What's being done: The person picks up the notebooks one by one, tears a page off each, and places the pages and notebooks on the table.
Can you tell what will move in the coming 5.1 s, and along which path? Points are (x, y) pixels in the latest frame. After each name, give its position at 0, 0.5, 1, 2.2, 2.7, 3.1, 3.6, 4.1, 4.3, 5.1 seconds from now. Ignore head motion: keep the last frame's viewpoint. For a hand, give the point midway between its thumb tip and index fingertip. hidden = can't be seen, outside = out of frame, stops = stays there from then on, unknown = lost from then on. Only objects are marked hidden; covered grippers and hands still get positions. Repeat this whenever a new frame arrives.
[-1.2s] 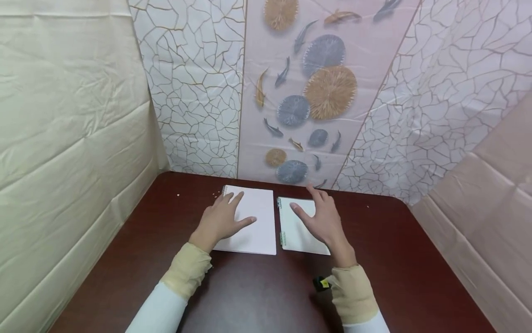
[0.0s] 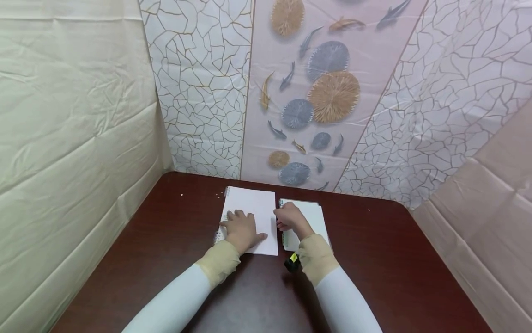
large pink spiral notebook: (251, 217) (251, 217) (247, 218) (245, 218) (244, 216) (244, 222) (225, 216) (220, 217) stops
left hand: (263, 225) (274, 222) (274, 222) (277, 222) (270, 208) (236, 188) (186, 190) (166, 206) (165, 209) (207, 200)
right hand: (281, 213) (283, 214) (284, 219) (274, 224) stops

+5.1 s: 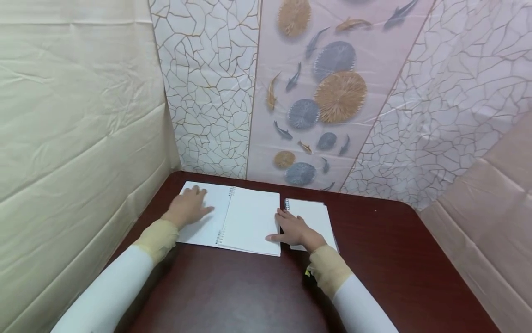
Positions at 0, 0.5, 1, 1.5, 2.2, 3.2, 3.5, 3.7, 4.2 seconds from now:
left hand: (214, 199) (249, 200) stops
right hand: (276, 224) (276, 224) (275, 223) (272, 200) (269, 204) (277, 194) stops

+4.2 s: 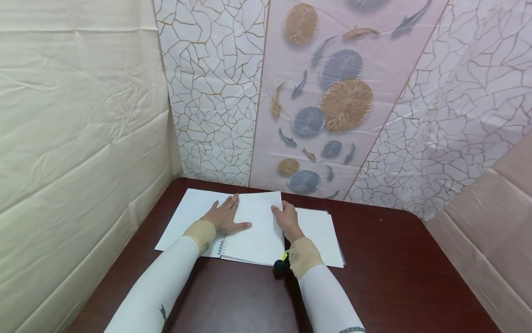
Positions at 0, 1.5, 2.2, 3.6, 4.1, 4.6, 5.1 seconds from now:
left hand: (249, 209) (250, 210) (245, 222) stops
right hand: (280, 203) (279, 208) (282, 223) (285, 228) stops

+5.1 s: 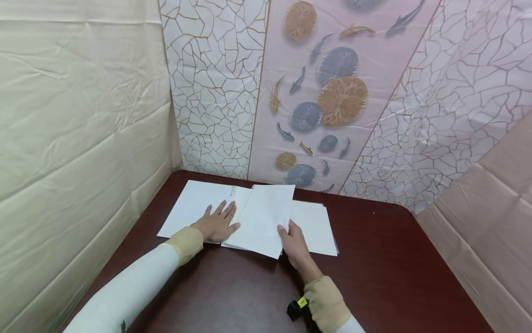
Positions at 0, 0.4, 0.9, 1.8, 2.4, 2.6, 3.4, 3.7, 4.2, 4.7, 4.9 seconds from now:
large white notebook page: (263, 220) (263, 220) (265, 221) (273, 221) (260, 251) (257, 262) (238, 297) stops
left hand: (243, 214) (243, 214) (244, 213) (242, 214) (240, 220) (241, 217) (243, 216) (234, 205) (192, 201) (193, 207) (195, 206)
right hand: (283, 220) (284, 221) (284, 221) (297, 223) (284, 234) (277, 249) (251, 266) (252, 240) (265, 218) (267, 226) (266, 226)

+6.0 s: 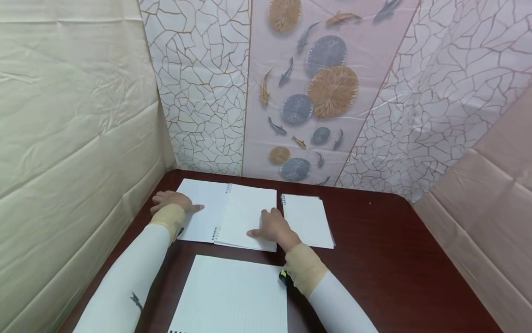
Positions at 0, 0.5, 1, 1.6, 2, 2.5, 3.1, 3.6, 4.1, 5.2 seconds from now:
large pink spiral notebook: (221, 214) (223, 213) (233, 215) (248, 218) (248, 218) (251, 215) (245, 214) stops
right hand: (261, 223) (263, 221) (263, 220) (263, 224) (261, 224) (277, 206) (294, 198) (302, 184) (305, 186) (337, 212)

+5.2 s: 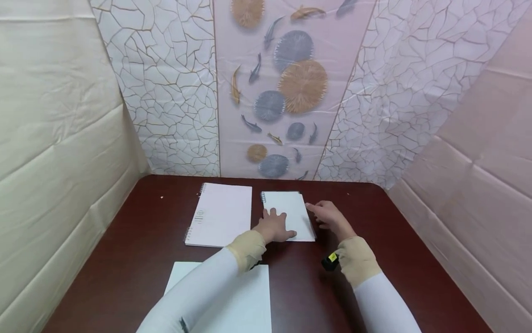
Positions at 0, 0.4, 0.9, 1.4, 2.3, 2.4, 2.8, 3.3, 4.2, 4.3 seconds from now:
small spiral notebook with translucent cover: (288, 216) (291, 216) (286, 223) (277, 220) (284, 222) stops
left hand: (295, 223) (299, 224) (276, 180) (252, 190) (276, 212) (276, 214) stops
right hand: (315, 206) (315, 215) (290, 195) (273, 195) (297, 204) (296, 205) (293, 197) (298, 198) (301, 202) (303, 206)

